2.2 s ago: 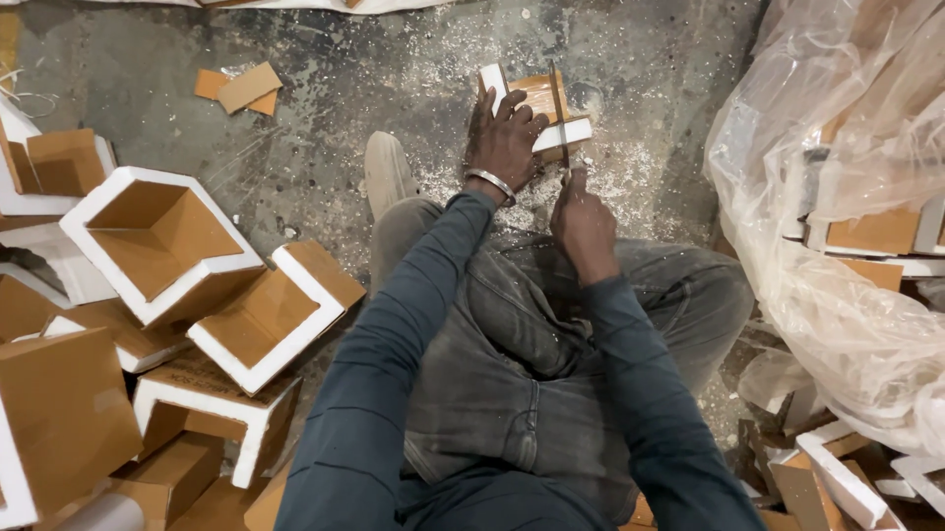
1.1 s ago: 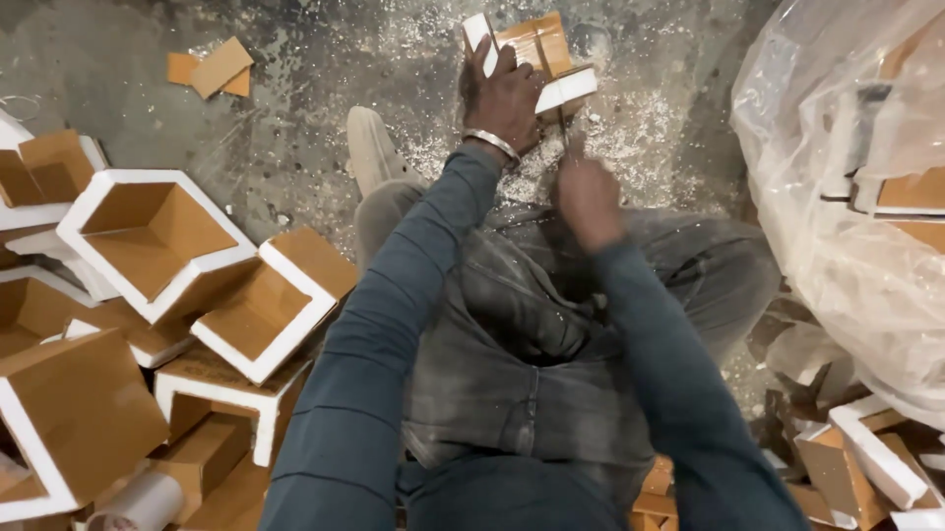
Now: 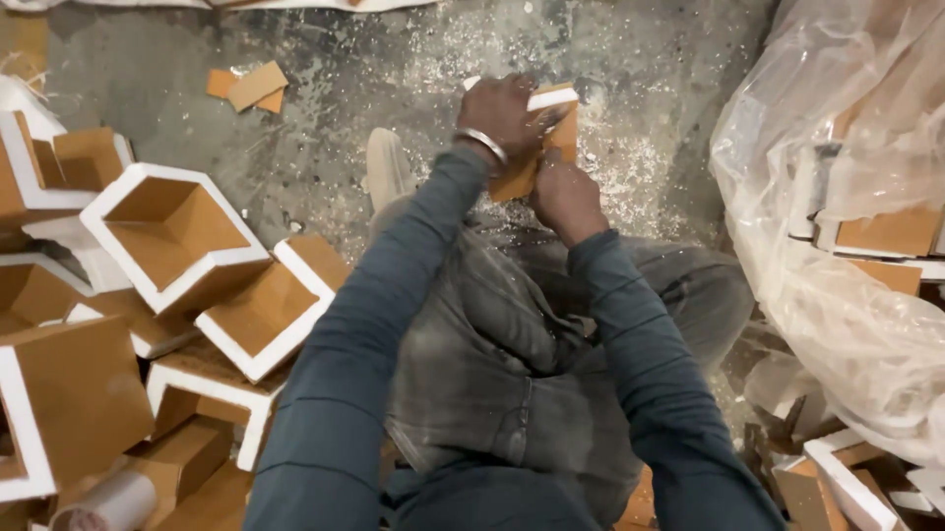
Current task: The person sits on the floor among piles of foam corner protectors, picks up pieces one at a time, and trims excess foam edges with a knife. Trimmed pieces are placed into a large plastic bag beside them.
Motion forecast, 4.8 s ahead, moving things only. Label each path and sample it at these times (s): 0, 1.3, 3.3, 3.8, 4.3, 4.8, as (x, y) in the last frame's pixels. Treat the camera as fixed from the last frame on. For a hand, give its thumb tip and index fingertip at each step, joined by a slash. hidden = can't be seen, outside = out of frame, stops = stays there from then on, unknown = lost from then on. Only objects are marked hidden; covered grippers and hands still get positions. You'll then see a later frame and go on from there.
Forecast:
knife with pale handle: (546, 145) (549, 209) (533, 188) (528, 178) (526, 173) (556, 200)
foam and cardboard corner protector: (532, 136) (532, 139) (520, 126) (519, 117) (518, 108) (538, 152)
left hand: (559, 126)/(532, 91) (565, 88)/(527, 88) (529, 60)/(501, 56) unknown
right hand: (540, 179)/(551, 162) (558, 239)/(564, 228) (543, 224)/(546, 215) (535, 210)/(541, 204) (518, 193)/(532, 183) (564, 238)/(565, 225)

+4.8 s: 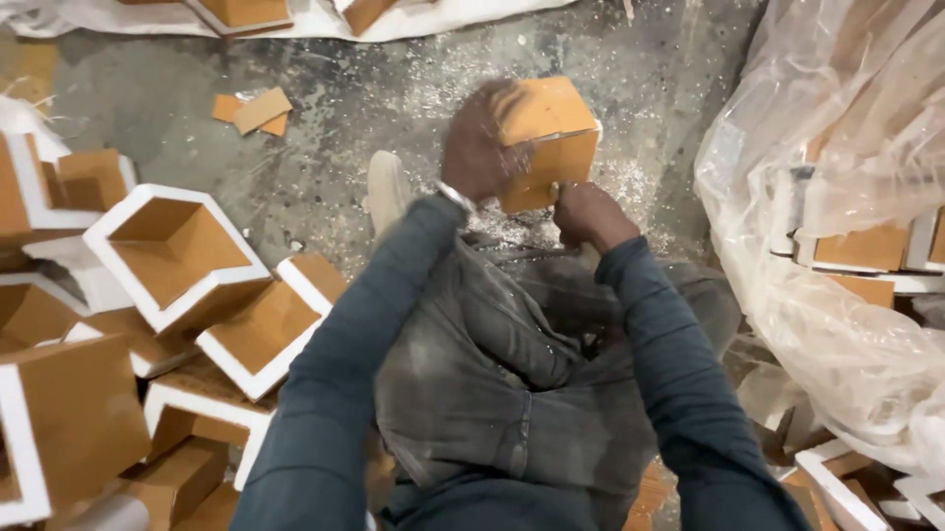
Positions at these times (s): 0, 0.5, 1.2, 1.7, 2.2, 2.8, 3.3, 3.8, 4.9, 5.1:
knife with pale handle: (557, 192) hidden hidden (538, 193) (538, 182) (521, 285) stops
foam and cardboard corner protector: (543, 140) (527, 140) (523, 134) (523, 137) (522, 127) (493, 115) (504, 115) (511, 112) (531, 107) outside
foam and cardboard offcut: hidden hidden hidden hidden hidden (546, 159) (658, 199) outside hidden hidden
left hand: (534, 144)/(523, 94) (520, 168)/(566, 130) (529, 179)/(562, 132) (517, 166)/(554, 109) (504, 148)/(551, 99) (505, 148)/(534, 83) (515, 139)/(517, 88) (514, 157)/(498, 86) (440, 87)/(429, 70) (438, 81)/(427, 71)
right hand: (565, 226)/(566, 215) (555, 221)/(554, 212) (542, 219)/(545, 209) (541, 215)/(548, 206) (540, 210)/(547, 208) (551, 197)/(587, 165) (636, 231)/(653, 217) outside (573, 110)/(579, 91) outside

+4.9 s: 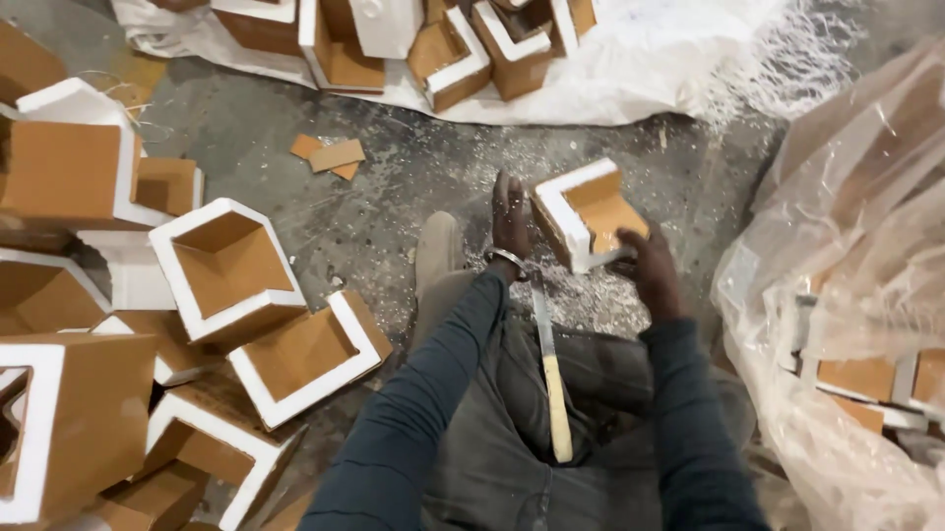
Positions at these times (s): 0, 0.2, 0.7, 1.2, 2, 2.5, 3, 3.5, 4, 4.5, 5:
foam and cardboard corner protector: (588, 215) outside hidden hidden hidden hidden hidden hidden hidden hidden hidden
large clear plastic bag: (842, 295) (842, 295) (842, 295) (943, 408) outside outside outside outside outside outside outside
left hand: (519, 186)/(504, 168) (516, 181)/(501, 169) (520, 197)/(525, 192) (538, 214)/(527, 221) (539, 225)/(523, 225) (538, 232)/(520, 229) (544, 235)/(525, 233) (550, 238)/(533, 236) (549, 245)/(533, 242) (550, 246)/(535, 242) (553, 247)/(539, 245)
right hand: (625, 226)/(629, 211) (690, 50)/(680, 53) (653, 265)/(661, 249) (927, 418)/(929, 417) (837, 301)/(857, 297) (929, 242)/outside outside outside outside outside outside

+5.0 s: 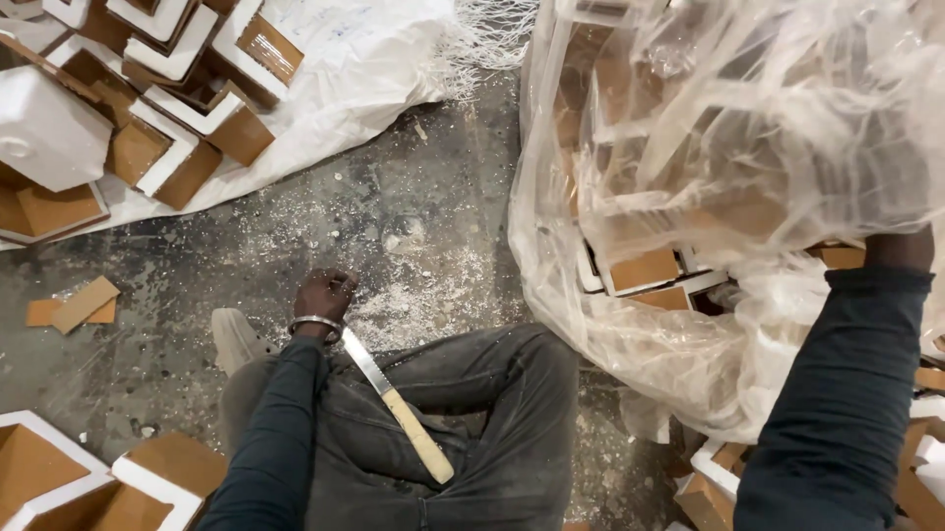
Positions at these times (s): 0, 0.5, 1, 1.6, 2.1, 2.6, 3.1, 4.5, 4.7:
large clear plastic bag: (716, 184) (694, 179) (680, 175) (708, 205) stops
taped foam and cardboard corner protector: hidden hidden hidden (656, 301) (444, 205) (433, 198) stops
foam and cardboard corner protector: hidden (714, 235) (649, 229) (674, 473) (444, 290) (442, 274) stops
large foam and cardboard corner protector: hidden hidden hidden hidden hidden (792, 154) (789, 172) (482, 174) (482, 174)
right hand: (766, 167)/(801, 144) (698, 142)/(725, 108) (673, 195)/(690, 154) (722, 440)/(707, 379) (463, 262)/(452, 233) (798, 183)/(830, 167) (794, 184)/(820, 178) (741, 208)/(770, 194) (766, 194)/(806, 180)

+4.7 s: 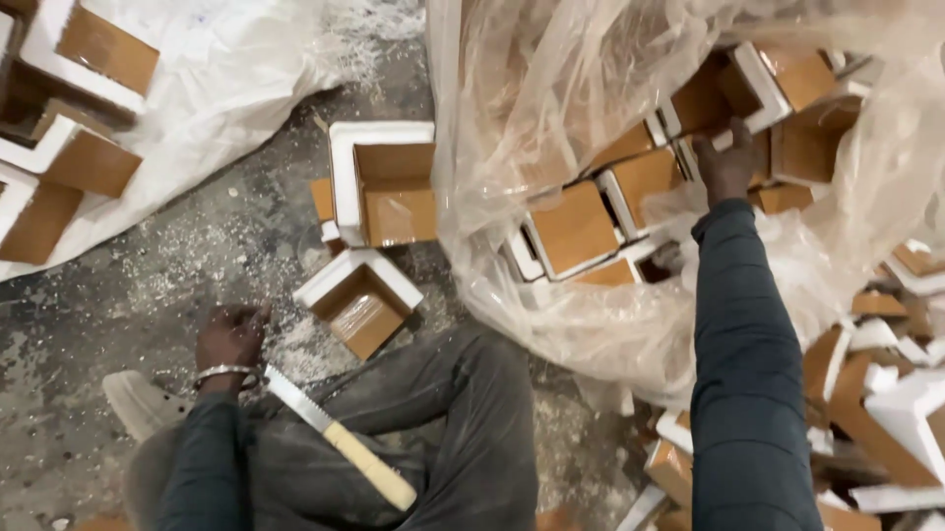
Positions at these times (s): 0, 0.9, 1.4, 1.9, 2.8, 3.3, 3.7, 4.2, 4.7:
knife with pale handle: (340, 435) (340, 435) (340, 435) (303, 404) (370, 249) (278, 301) (287, 296) (282, 318) (279, 308)
foam and cardboard corner protector: (727, 156) (495, 234) (294, 347) (70, 349) (142, 292) (199, 282) stops
left hand: (268, 311)/(255, 315) (252, 293)/(249, 288) (196, 395)/(219, 346) (126, 326)/(74, 314) (190, 301)/(150, 278) (229, 298)/(225, 277) (227, 297)/(226, 277) (239, 295)/(232, 276) (237, 298)/(239, 284)
right hand: (696, 140)/(735, 118) (524, 300)/(546, 260) (315, 350)/(304, 328) (334, 456)/(323, 420) (371, 287)/(375, 271) (289, 347)/(298, 325) (293, 343)/(299, 338) (290, 354)/(285, 334) (289, 344)/(290, 320)

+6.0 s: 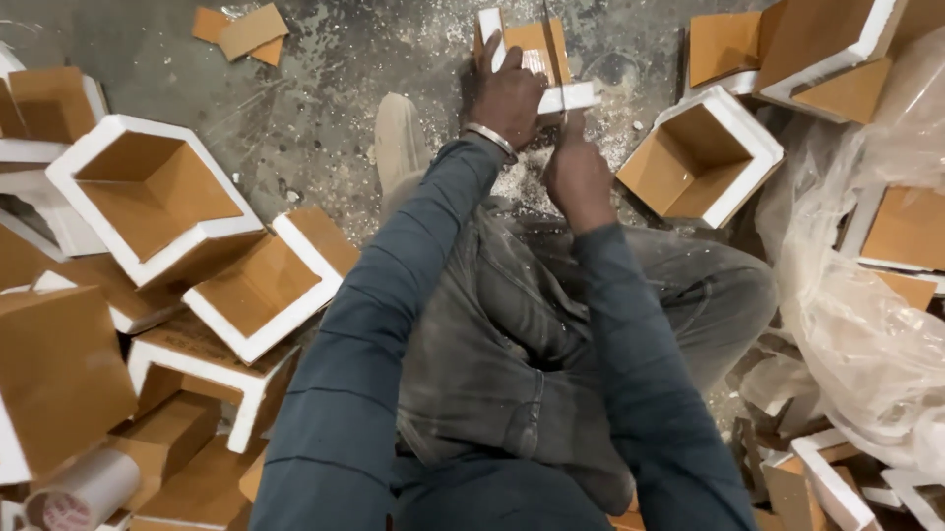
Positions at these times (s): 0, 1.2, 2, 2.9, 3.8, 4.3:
knife with pale handle: (563, 100) (548, 179) (563, 149) (554, 217) (550, 206) (547, 197)
foam and cardboard corner protector: (529, 63) (526, 79) (540, 116) (536, 125) hidden hidden
left hand: (552, 106)/(536, 99) (526, 115)/(529, 104) (591, 114)/(546, 82) (603, 94)/(541, 88) unknown
right hand: (567, 158)/(579, 132) (553, 215)/(566, 193) (547, 175)/(557, 157) (557, 256)/(568, 235) (560, 248)/(569, 221) (558, 229)/(564, 207)

